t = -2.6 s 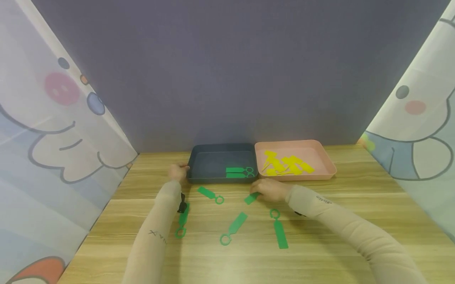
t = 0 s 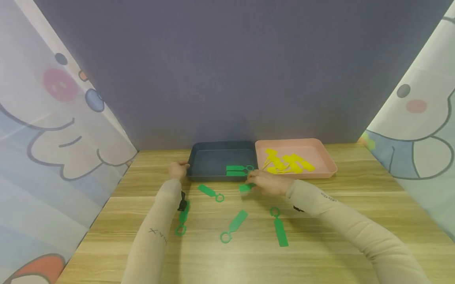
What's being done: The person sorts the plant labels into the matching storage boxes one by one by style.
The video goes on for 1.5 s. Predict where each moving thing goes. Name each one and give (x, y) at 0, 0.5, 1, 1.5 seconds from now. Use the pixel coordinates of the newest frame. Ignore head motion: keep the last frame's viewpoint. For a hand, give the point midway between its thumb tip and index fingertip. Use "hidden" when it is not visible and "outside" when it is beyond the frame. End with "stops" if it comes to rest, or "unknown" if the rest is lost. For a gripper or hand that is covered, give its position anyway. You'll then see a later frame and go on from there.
green ring-top plant label: (248, 187) (245, 178) (244, 167) (232, 162)
right hand: (249, 191) (247, 180) (245, 170) (232, 165)

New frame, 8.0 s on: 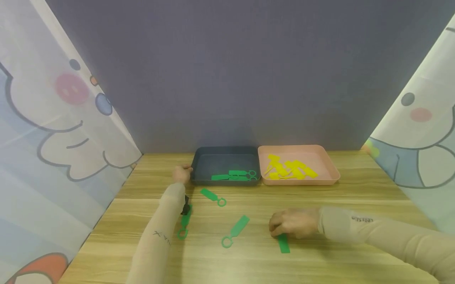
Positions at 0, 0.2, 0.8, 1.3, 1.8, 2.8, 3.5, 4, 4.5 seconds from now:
green ring-top plant label: (283, 238) (283, 239) (283, 239) (280, 240) (276, 239) (269, 218) (262, 197) (255, 179) (244, 166)
right hand: (281, 240) (282, 242) (284, 243) (282, 242) (278, 242) (272, 224) (265, 201) (257, 183) (245, 170)

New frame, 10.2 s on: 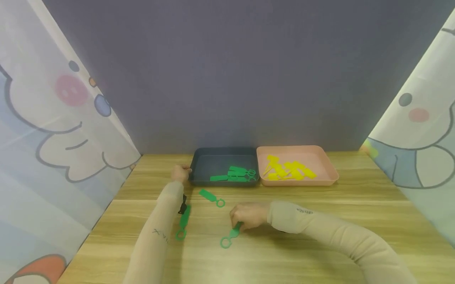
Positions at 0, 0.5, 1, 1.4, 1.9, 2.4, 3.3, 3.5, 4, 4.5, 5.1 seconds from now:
green ring-top plant label: (236, 230) (235, 227) (236, 202) (231, 176) (228, 167) (225, 167) (224, 174) stops
right hand: (237, 237) (238, 232) (239, 204) (234, 182) (229, 171) (226, 170) (224, 179) (223, 179) (225, 177) (232, 173) (232, 173)

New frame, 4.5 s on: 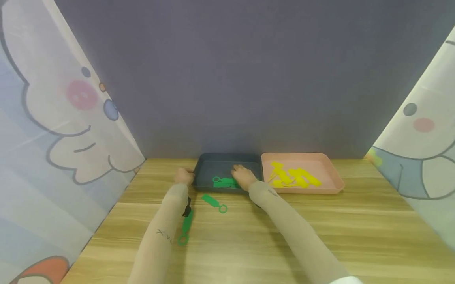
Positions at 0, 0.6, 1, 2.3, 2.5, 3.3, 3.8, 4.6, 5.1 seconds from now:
green ring-top plant label: (213, 203) (213, 203) (213, 203) (210, 202) (209, 205) (225, 172) (238, 166) (245, 171) (245, 171)
right hand: (235, 179) (235, 179) (225, 180) (213, 208) (210, 210) (224, 175) (238, 170) (249, 175) (249, 177)

